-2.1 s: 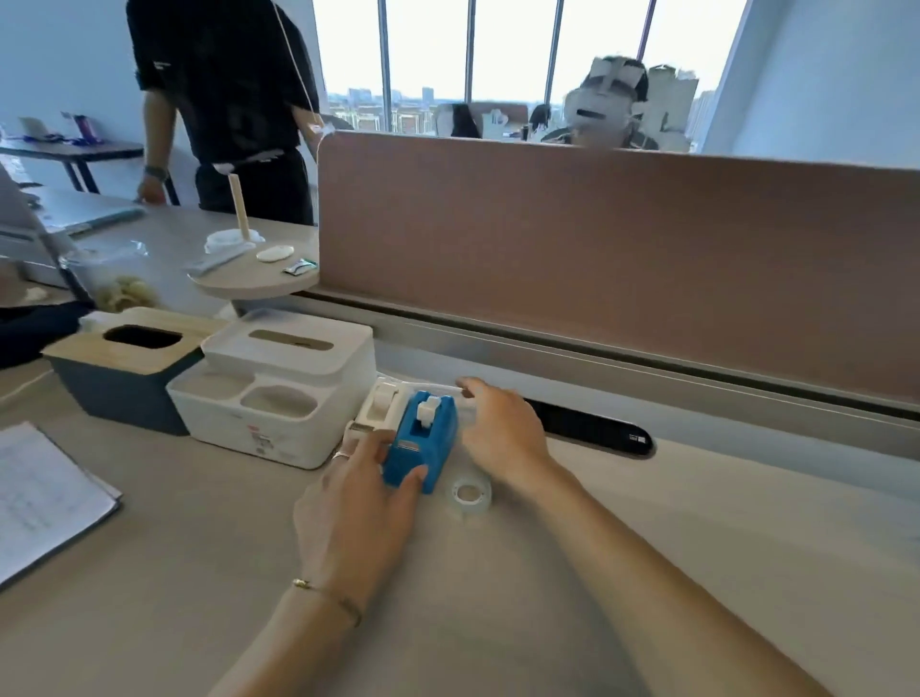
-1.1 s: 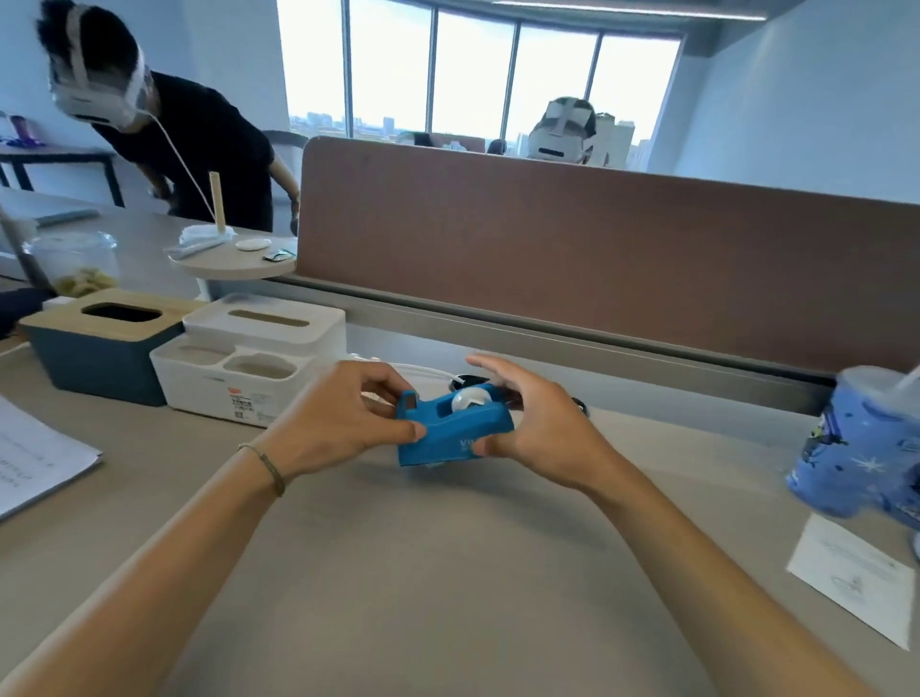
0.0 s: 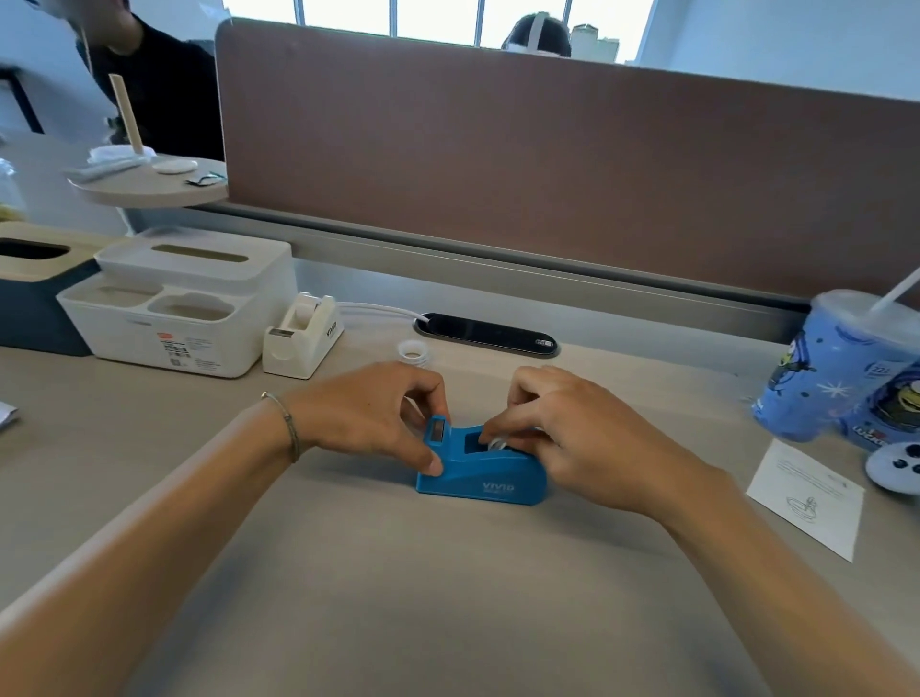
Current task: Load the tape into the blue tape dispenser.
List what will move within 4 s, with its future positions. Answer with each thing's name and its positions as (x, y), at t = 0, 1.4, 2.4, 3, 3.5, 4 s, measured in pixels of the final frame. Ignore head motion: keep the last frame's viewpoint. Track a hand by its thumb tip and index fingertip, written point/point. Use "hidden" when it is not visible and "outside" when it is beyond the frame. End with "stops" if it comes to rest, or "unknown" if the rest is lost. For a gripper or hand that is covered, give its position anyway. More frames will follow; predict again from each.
white square spindle: hidden (454, 353) (332, 611) (332, 611) (343, 640) (396, 470)
wide white plastic tape core ring: (499, 444) (438, 333) hidden hidden hidden (194, 627)
left hand: (446, 462)/(442, 428) (431, 334)/(434, 336) (409, 330)/(408, 318) (275, 502)/(302, 477) (236, 552)/(260, 531) (326, 447)/(347, 432)
right hand: (504, 433)/(471, 420) (426, 343)/(427, 327) (443, 365)/(440, 374) (301, 561)/(294, 566) outside (331, 556)/(319, 547)

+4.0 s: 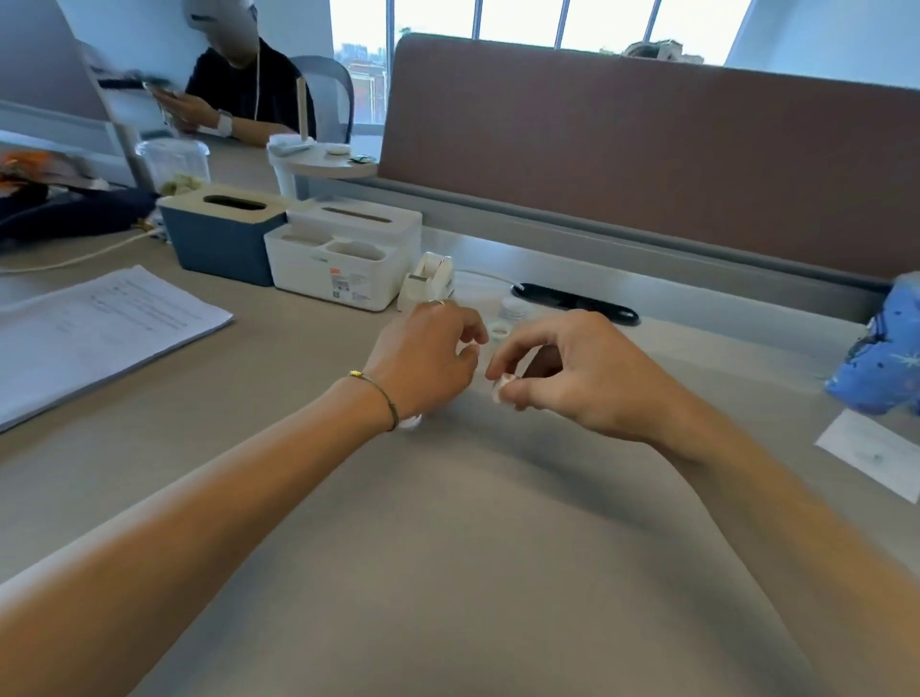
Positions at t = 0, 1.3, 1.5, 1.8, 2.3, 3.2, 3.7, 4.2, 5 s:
clear tape roll: (497, 332) (560, 283) (559, 286) (563, 282) (561, 289) (574, 279) (584, 254) (572, 265) (587, 252)
white square spindle: (505, 388) (558, 307) (555, 312) (556, 312) (559, 316) (564, 324) (562, 300) (550, 308) (575, 293)
left hand: (474, 343)/(485, 337) (546, 267)/(564, 288) (546, 268)/(564, 290) (559, 290)/(570, 297) (563, 291)/(573, 297) (566, 278)/(580, 283) (580, 260)/(587, 260) (571, 278)/(575, 257) (581, 265)/(569, 236)
right hand: (497, 392)/(492, 383) (570, 278)/(573, 267) (563, 288)/(565, 275) (565, 291)/(576, 288) (564, 299)/(556, 287) (564, 285)/(597, 317) (579, 260)/(590, 252) (574, 271)/(562, 257) (599, 252)/(585, 244)

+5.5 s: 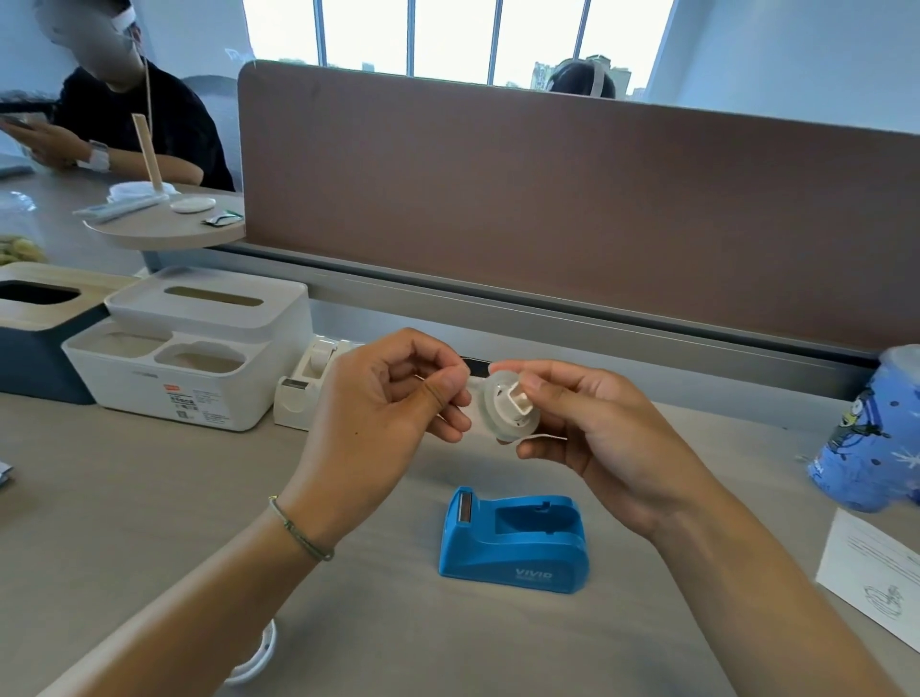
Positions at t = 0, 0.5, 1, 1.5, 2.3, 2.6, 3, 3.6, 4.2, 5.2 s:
clear tape roll: (507, 405) (515, 420) (549, 496) (549, 509) (540, 514) (540, 516) (548, 514) (555, 515) (551, 518) (542, 517)
white square spindle: (515, 401) (509, 426) (548, 501) (546, 512) (530, 516) (531, 518) (543, 514) (548, 517) (544, 524) (536, 519)
left hand: (460, 371)/(462, 372) (480, 399)/(468, 400) (499, 459)/(514, 468) (503, 469)/(519, 469) (502, 469)/(526, 473) (507, 483)/(527, 477) (563, 530)/(533, 492) (551, 513)/(533, 504) (500, 484)/(520, 468) (493, 464)/(493, 486)
right hand: (518, 379)/(492, 368) (515, 441)/(505, 394) (555, 487)/(539, 461) (559, 497)/(541, 476) (536, 526)/(527, 476) (530, 523)/(518, 480) (544, 522)/(534, 488) (553, 520)/(545, 507) (552, 489)/(558, 497) (555, 503)/(549, 500)

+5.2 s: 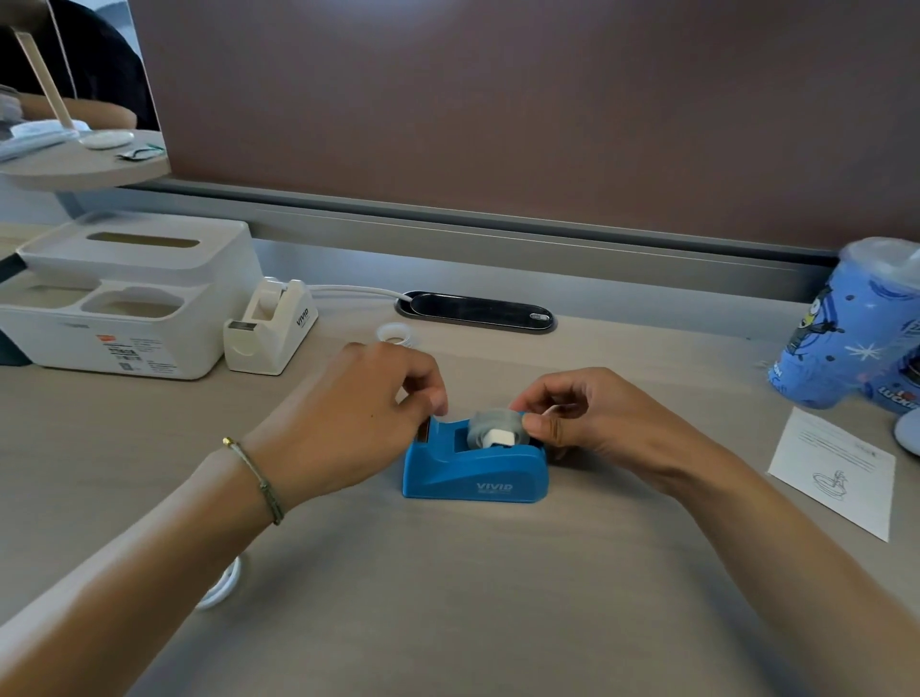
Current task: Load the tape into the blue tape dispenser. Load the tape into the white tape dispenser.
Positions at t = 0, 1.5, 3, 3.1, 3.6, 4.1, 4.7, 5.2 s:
blue tape dispenser: (474, 469) (436, 472) (665, 346) stops
white tape dispenser: (270, 329) (270, 329) (270, 329) (270, 329) (270, 329) (277, 313) (335, 318) (499, 465)
clear tape roll: (497, 431) hidden (686, 322) stops
white square spindle: (497, 438) hidden (683, 326) stops
white square spindle: hidden hidden hidden hidden hidden hidden (320, 280) (523, 442)
thin white empty tape core: (270, 299) (270, 299) (270, 299) (270, 299) (270, 299) (268, 296) (328, 277) (528, 429)
left hand: (448, 386)/(450, 408) (400, 433)/(393, 461) (641, 347)/(615, 329) (643, 347)/(616, 322) (385, 339)/(401, 330) (287, 338)/(239, 338) (310, 329)/(282, 323) (457, 472)/(459, 423)
right hand: (516, 421)/(510, 420) (449, 450)/(409, 417) (686, 352)/(710, 315) (692, 346)/(713, 310) (481, 347)/(462, 319) (375, 348)/(350, 341) (415, 316)/(383, 286) (506, 492)/(481, 422)

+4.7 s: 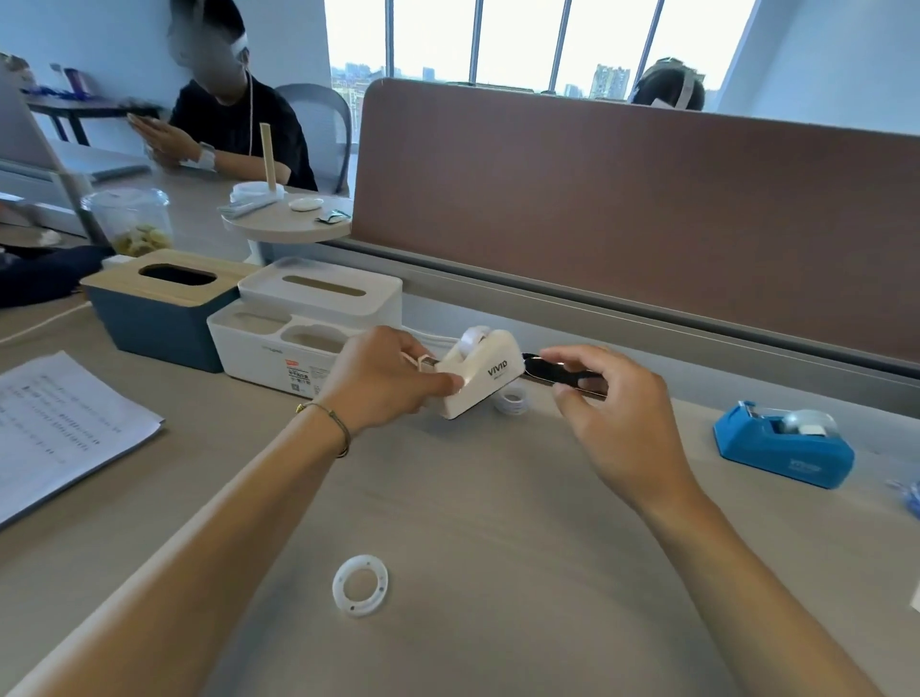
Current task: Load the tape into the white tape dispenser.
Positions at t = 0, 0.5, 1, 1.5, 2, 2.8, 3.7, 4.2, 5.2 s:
white tape dispenser: (476, 374) (624, 540) (625, 554) stops
small clear tape roll with printed core: (512, 401) (512, 401) (512, 401) (512, 401) (512, 401) (512, 401) (549, 378) (571, 408) (581, 401)
white square spindle: (476, 342) (659, 524) (661, 510) (663, 493) (562, 409) (590, 415) (616, 399) (590, 409) (583, 407)
thin white empty tape core: (474, 338) (658, 511) (655, 500) (651, 488) (546, 412) hidden (497, 461) stops
left hand: (463, 383)/(435, 373) (590, 540)/(590, 492) (594, 557)/(600, 505) (630, 470)/(629, 440) (537, 405)/(551, 401) (511, 452)/(507, 440) (547, 388)/(540, 403) (561, 393)/(585, 411) (549, 363)/(566, 405)
right hand: (561, 387)/(538, 357) (639, 570)/(621, 496) (658, 535)/(623, 521) (664, 479)/(641, 458) (550, 410)/(552, 396) (584, 418)/(587, 402) (609, 409)/(616, 386) (587, 418)/(595, 402) (590, 410)/(585, 382)

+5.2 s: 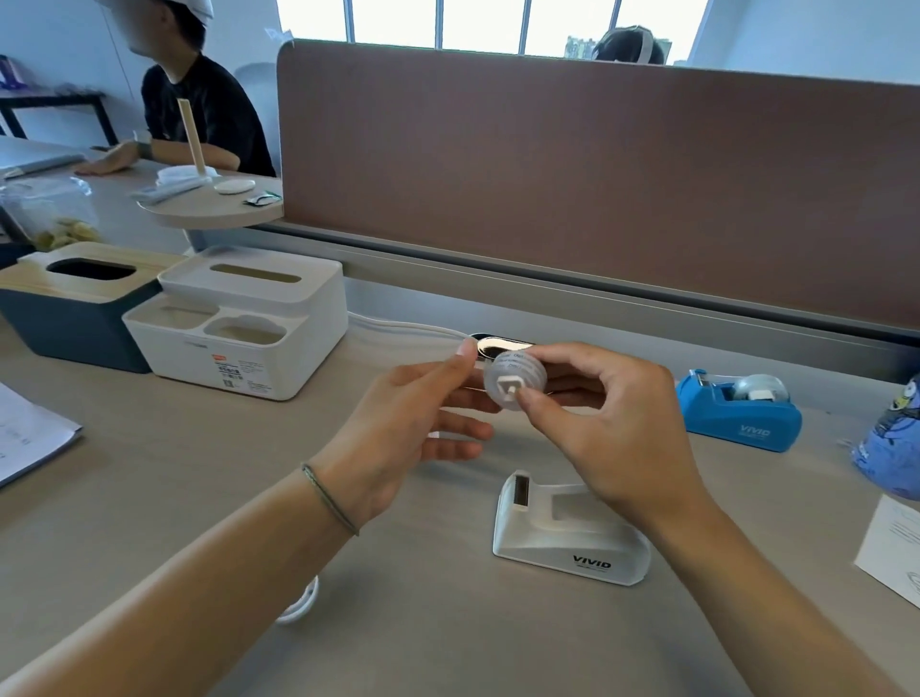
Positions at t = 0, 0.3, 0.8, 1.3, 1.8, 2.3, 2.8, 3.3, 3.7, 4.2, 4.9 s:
small clear tape roll with printed core: (513, 379) (509, 392) (513, 399) (521, 380) (522, 408) (521, 396) (577, 428) (611, 496) (602, 510) stops
white square spindle: (510, 385) (506, 400) (516, 410) (523, 378) (524, 390) (524, 402) (573, 435) (607, 501) (601, 518) (597, 517) hidden
left hand: (476, 341)/(501, 384) (480, 372)/(483, 396) (482, 385)/(492, 392) (466, 377)/(486, 370) (512, 416)/(521, 378) (511, 391)/(515, 381) (534, 410)/(526, 452) (565, 447)/(553, 473) (573, 466)/(560, 486) (569, 459)/(558, 479) (513, 437)/(490, 482)
right hand: (519, 388)/(512, 359) (510, 402)/(503, 372) (524, 399)/(507, 373) (530, 386)/(524, 350) (533, 386)/(517, 397) (518, 406)/(514, 360) (572, 442)/(570, 390) (605, 497)/(590, 457) (610, 493)/(599, 483) (607, 481)/(597, 461) (562, 493)/(542, 467)

